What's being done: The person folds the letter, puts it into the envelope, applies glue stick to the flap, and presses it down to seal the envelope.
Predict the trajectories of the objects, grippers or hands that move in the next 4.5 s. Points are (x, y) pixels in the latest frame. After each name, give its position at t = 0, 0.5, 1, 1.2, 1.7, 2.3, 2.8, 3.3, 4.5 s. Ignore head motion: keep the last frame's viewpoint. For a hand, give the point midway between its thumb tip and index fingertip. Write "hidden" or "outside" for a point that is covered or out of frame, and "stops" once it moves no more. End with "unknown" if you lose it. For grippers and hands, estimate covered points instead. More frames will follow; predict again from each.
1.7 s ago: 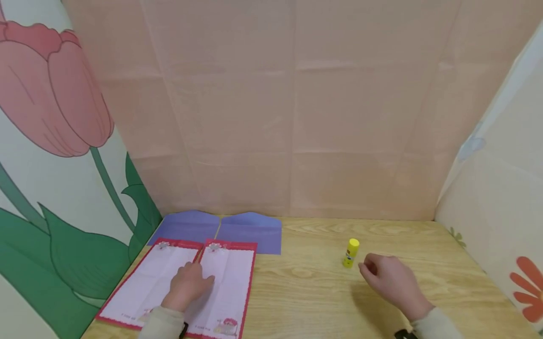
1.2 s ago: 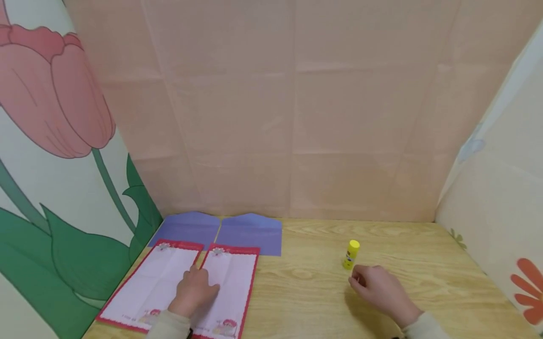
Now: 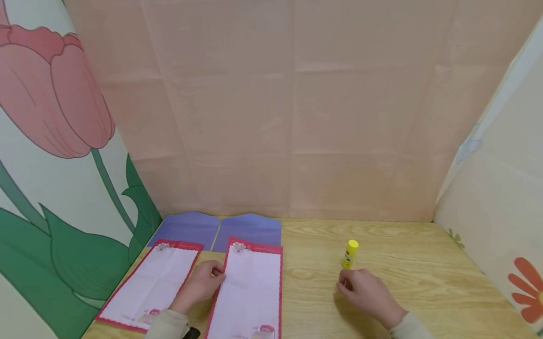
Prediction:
red-bordered white letter paper: (248, 290) (273, 284) (287, 281) (288, 280) (289, 278) (290, 288) (292, 300) (292, 306) (290, 296)
left hand: (235, 276) (255, 274) (266, 273) (267, 271) (267, 275) (267, 276) (268, 276) (270, 275) (282, 275)
right hand: (349, 288) (332, 282) (325, 282) (326, 281) (328, 277) (328, 275) (329, 275) (327, 277) (325, 271)

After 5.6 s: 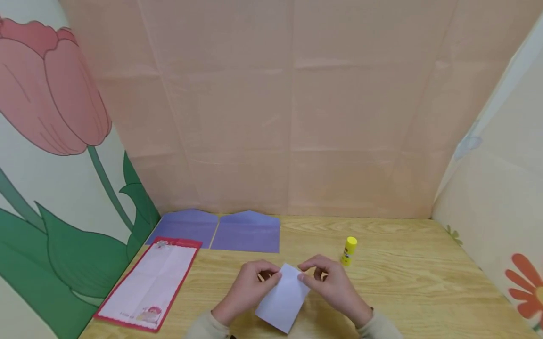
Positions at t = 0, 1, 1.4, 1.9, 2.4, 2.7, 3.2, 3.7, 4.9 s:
red-bordered white letter paper: (283, 299) (288, 282) (288, 287) (293, 295) (296, 294) (296, 294) (295, 296) (295, 297) (299, 300)
purple envelope: (247, 232) (247, 232) (247, 232) (247, 232) (247, 232) (247, 232) (247, 232) (247, 232) (257, 240)
left hand: (292, 275) (279, 273) (280, 274) (286, 280) (263, 264) (253, 257) (249, 257) (245, 249) (248, 257)
right hand: (309, 273) (318, 272) (316, 274) (315, 278) (319, 277) (319, 278) (318, 279) (318, 281) (322, 285)

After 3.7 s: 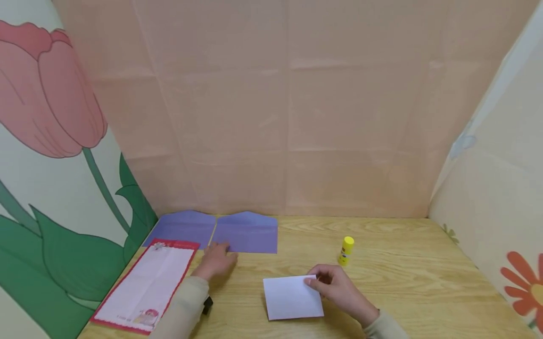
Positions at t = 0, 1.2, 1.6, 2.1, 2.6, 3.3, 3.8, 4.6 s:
purple envelope: (245, 233) (253, 241) (253, 241) (255, 244) (259, 250) (264, 254) (267, 256) (272, 262)
left hand: (242, 250) (245, 258) (241, 249) (243, 252) (248, 261) (253, 264) (253, 264) (260, 266)
right hand: (315, 281) (319, 285) (319, 289) (318, 289) (318, 290) (316, 290) (316, 298) (321, 294)

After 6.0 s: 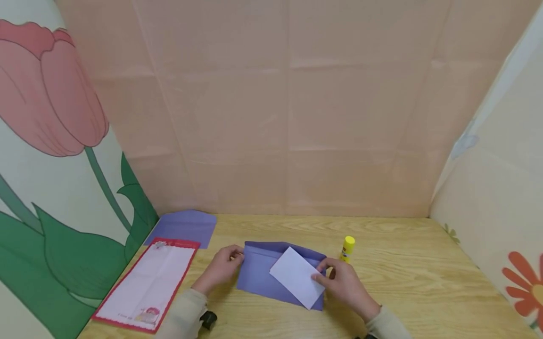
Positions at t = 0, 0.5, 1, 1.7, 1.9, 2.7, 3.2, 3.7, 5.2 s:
red-bordered white letter paper: (298, 277) (302, 269) (300, 254) (300, 247) (301, 247) (299, 254) (298, 258) (300, 253) (302, 264)
purple envelope: (278, 276) (284, 277) (287, 282) (291, 284) (291, 284) (289, 285) (290, 289) stops
left hand: (255, 256) (259, 258) (261, 260) (264, 262) (264, 261) (264, 258) stops
right hand: (325, 276) (330, 266) (329, 257) (326, 257) (325, 259) unknown

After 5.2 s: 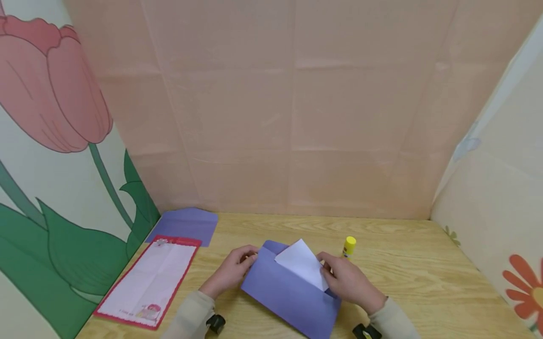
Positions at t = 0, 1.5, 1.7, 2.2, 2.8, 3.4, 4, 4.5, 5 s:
red-bordered white letter paper: (303, 264) (297, 273) (302, 263) (313, 248) (311, 247) (306, 236) hidden hidden hidden
purple envelope: (291, 290) (289, 294) (293, 284) (299, 264) (294, 257) (296, 255) (298, 259) stops
left hand: (269, 256) (275, 249) (269, 240) (280, 265) (278, 262) (281, 262) (281, 264) stops
right hand: (327, 266) (312, 282) (317, 273) (325, 258) (328, 252) (321, 256) (320, 254) (317, 258) (317, 254)

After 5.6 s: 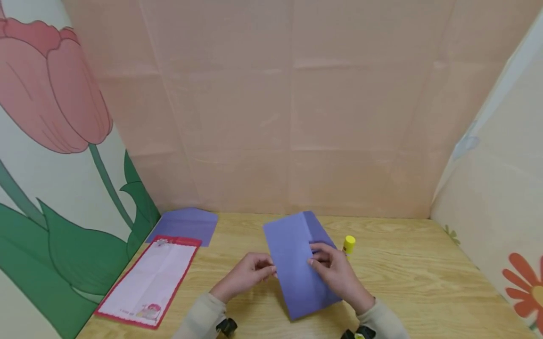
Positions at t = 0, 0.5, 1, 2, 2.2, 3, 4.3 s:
purple envelope: (300, 265) (301, 277) (294, 269) (289, 272) (289, 270) (292, 268) (293, 264)
yellow glue stick: (349, 246) (349, 246) (349, 246) (349, 246) (349, 246) (349, 246) (337, 252)
left hand: (286, 272) (274, 257) (267, 265) (263, 280) (270, 283) (273, 286) (276, 281)
right hand: (318, 256) (314, 264) (318, 268) (323, 285) (323, 283) (332, 260) (345, 251)

